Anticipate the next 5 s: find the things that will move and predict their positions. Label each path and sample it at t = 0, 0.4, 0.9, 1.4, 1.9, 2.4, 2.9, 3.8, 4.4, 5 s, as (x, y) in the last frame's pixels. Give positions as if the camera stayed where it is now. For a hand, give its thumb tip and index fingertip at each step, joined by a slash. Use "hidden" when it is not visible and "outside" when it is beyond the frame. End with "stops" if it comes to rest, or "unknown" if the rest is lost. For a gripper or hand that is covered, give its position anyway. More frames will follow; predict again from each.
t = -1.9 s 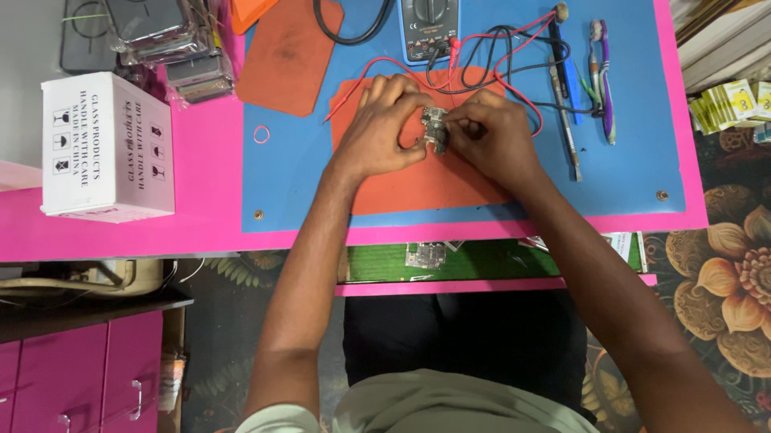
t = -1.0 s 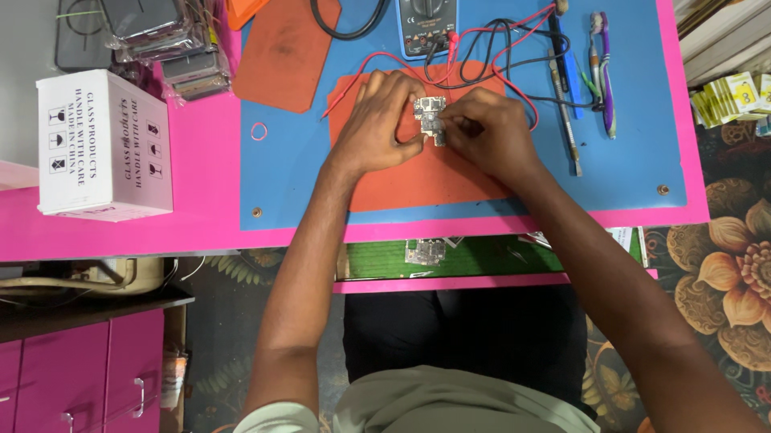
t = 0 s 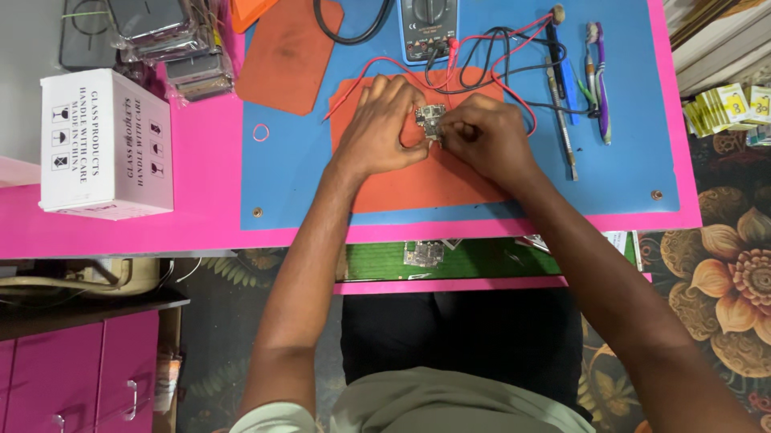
left hand: (423, 145)/(417, 110) (429, 150)/(413, 116) (420, 149)/(433, 109) (434, 151)/(409, 116) (415, 146)/(426, 105) (420, 154)/(417, 127) (429, 157)/(429, 116) (430, 143)/(423, 109) (432, 143)/(428, 110) (434, 144)/(432, 109)
right hand: (445, 134)/(442, 121) (449, 123)/(449, 115) (464, 108)/(465, 103) (445, 128)/(447, 117) (449, 134)/(448, 124) (452, 124)/(459, 123) (468, 103)/(471, 102) (461, 119)/(455, 118) (451, 128)/(447, 118) (453, 128)/(447, 115)

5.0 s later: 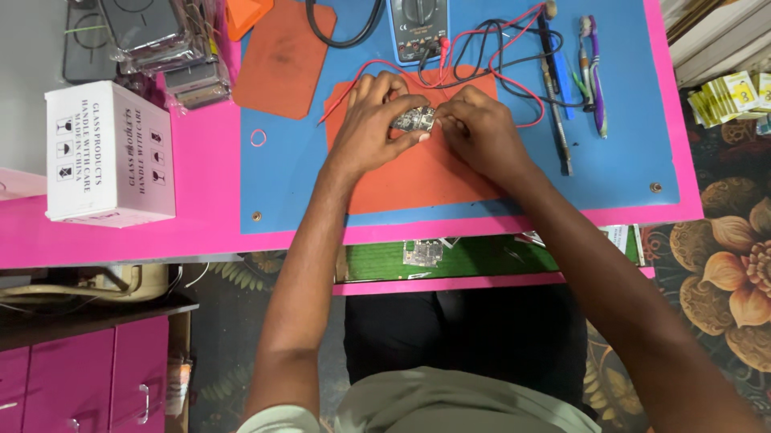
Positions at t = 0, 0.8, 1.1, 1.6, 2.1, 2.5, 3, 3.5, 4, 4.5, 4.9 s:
left hand: (427, 142)/(423, 108) (424, 142)/(420, 108) (422, 142)/(419, 108) (421, 141)/(417, 110) (420, 140)/(417, 109) (424, 140)/(419, 109) (426, 141)/(421, 108) (425, 145)/(423, 112) (427, 142)/(426, 108) (410, 143)/(430, 113) (402, 131)/(416, 88)

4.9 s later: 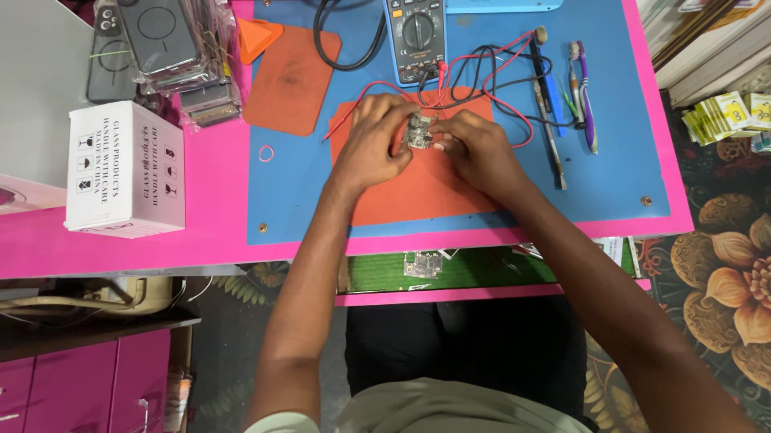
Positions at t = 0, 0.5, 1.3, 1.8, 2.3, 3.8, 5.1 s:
left hand: (403, 148)/(415, 108) (416, 159)/(420, 125) (414, 158)/(425, 128) (414, 158)/(425, 128) (414, 158)/(425, 128) (414, 157)/(425, 127) (425, 150)/(420, 109)

